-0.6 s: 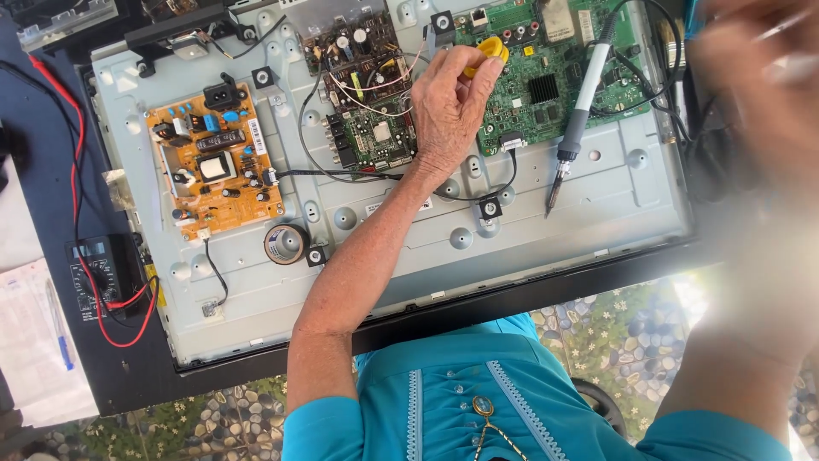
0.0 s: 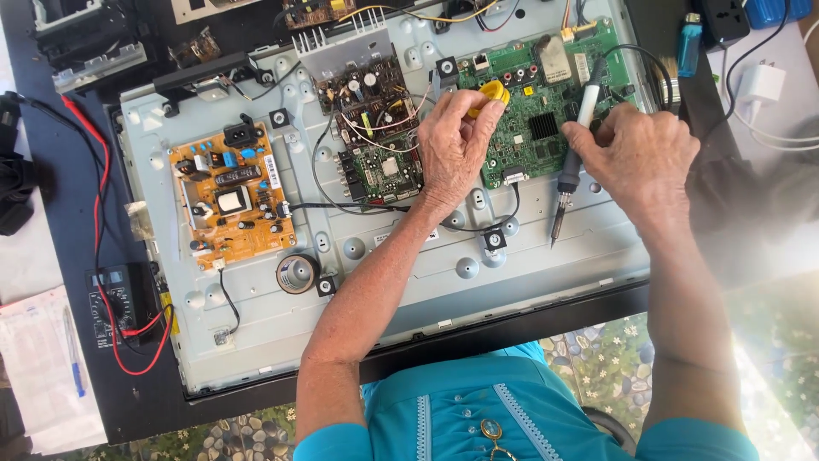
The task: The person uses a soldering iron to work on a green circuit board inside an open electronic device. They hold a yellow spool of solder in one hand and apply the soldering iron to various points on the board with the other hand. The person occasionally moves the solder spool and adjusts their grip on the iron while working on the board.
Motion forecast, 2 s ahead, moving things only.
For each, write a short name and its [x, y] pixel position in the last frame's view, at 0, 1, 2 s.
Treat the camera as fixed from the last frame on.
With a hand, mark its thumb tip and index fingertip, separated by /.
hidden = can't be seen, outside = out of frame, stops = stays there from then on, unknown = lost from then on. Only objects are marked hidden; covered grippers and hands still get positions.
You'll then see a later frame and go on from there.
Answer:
yellow solder spool: [489, 97] [486, 116] [477, 178]
left hand: [497, 105]/[490, 110] [499, 121]/[495, 132] [507, 206]/[486, 201]
right hand: [566, 125]/[608, 144] [578, 122]/[603, 137] [611, 136]/[623, 149]

